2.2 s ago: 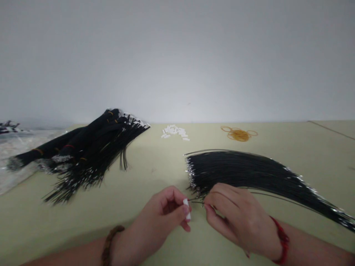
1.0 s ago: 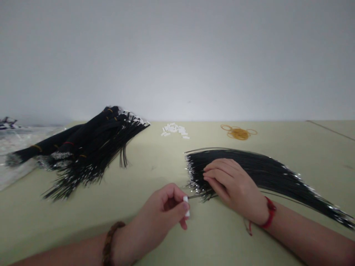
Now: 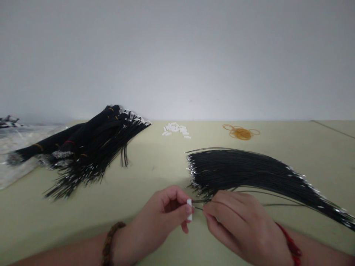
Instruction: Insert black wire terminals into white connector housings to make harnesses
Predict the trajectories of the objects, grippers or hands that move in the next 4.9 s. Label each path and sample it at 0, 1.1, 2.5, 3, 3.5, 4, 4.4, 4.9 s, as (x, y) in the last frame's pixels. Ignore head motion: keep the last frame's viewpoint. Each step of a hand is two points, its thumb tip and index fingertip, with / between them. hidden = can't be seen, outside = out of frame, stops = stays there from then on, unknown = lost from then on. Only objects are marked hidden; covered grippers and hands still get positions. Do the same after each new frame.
white connector housing: (190, 209) (192, 216) (185, 202) (186, 203) (188, 208) stops
left hand: (196, 207)/(190, 209) (198, 214)/(192, 212) (191, 198)/(188, 201) (192, 199)/(187, 203) (197, 205)/(188, 207) (195, 200)/(187, 203) (192, 201)/(187, 205) (193, 203)/(188, 206)
right hand: (210, 213)/(209, 216) (209, 207)/(206, 208) (209, 211)/(206, 215) (211, 214)/(208, 218) (208, 217)/(204, 221) (209, 180)/(207, 181) (213, 201)/(208, 203) (205, 209)/(207, 216)

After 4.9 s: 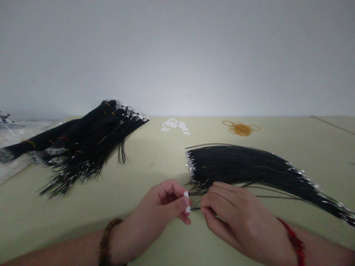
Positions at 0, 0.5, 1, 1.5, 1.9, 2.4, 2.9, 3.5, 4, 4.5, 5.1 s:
white connector housing: (187, 202) (188, 202) (188, 201) (186, 199) (186, 198) (187, 199) (189, 204) (186, 204) (184, 202) (187, 203) (191, 210)
black wire with metal terminal: hidden hidden hidden (211, 175) (266, 194) (266, 194) hidden hidden hidden hidden hidden
left hand: (192, 198)/(187, 202) (196, 200)/(188, 204) (197, 199)/(188, 202) (194, 196)/(186, 199) (192, 195)/(187, 199) (193, 196)/(187, 199) (194, 201)/(191, 202) (192, 215)/(192, 192) (191, 209)/(184, 185) (194, 212)/(183, 188) (198, 219)/(189, 195)
right hand: (205, 205)/(207, 212) (205, 205)/(206, 211) (208, 177)/(204, 177) (217, 179)/(213, 180) (208, 205)/(206, 208) (208, 206)/(205, 208) (211, 198)/(207, 198) (209, 175)/(205, 174) (212, 185)/(207, 185) (205, 201)/(204, 204) (204, 205)/(202, 209)

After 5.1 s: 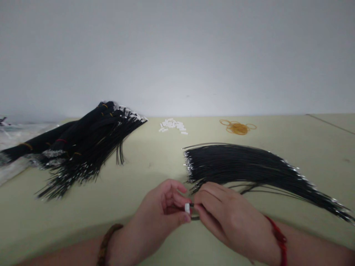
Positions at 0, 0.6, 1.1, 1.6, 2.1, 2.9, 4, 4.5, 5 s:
white connector housing: (187, 210) (185, 203) (185, 200) (185, 201) (185, 201) (185, 200) (186, 202) (183, 198) (182, 196)
left hand: (195, 219)/(186, 195) (191, 213)/(184, 198) (192, 206)/(184, 198) (192, 207)/(185, 199) (193, 209)/(184, 200) (191, 206)/(183, 198) (192, 208)/(184, 201) (190, 204)/(182, 196) (187, 198)/(182, 190)
right hand: (199, 204)/(199, 208) (204, 178)/(201, 178) (204, 195)/(202, 198) (204, 192)/(201, 196) (205, 192)/(202, 197) (204, 199)/(205, 203) (204, 182)/(199, 181) (208, 175)/(204, 173) (205, 205)/(201, 207)

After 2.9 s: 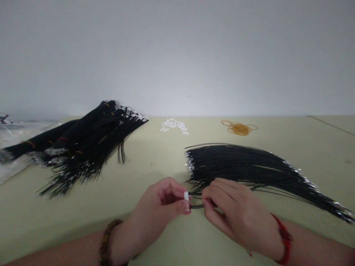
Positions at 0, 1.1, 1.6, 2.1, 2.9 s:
left hand: (193, 206)/(185, 197) (194, 207)/(186, 200) (192, 203)/(184, 195) (190, 197)/(184, 189) (192, 201)/(185, 195)
right hand: (207, 198)/(207, 202) (206, 182)/(201, 181) (211, 174)/(206, 173) (207, 204)/(203, 207) (210, 206)/(208, 215)

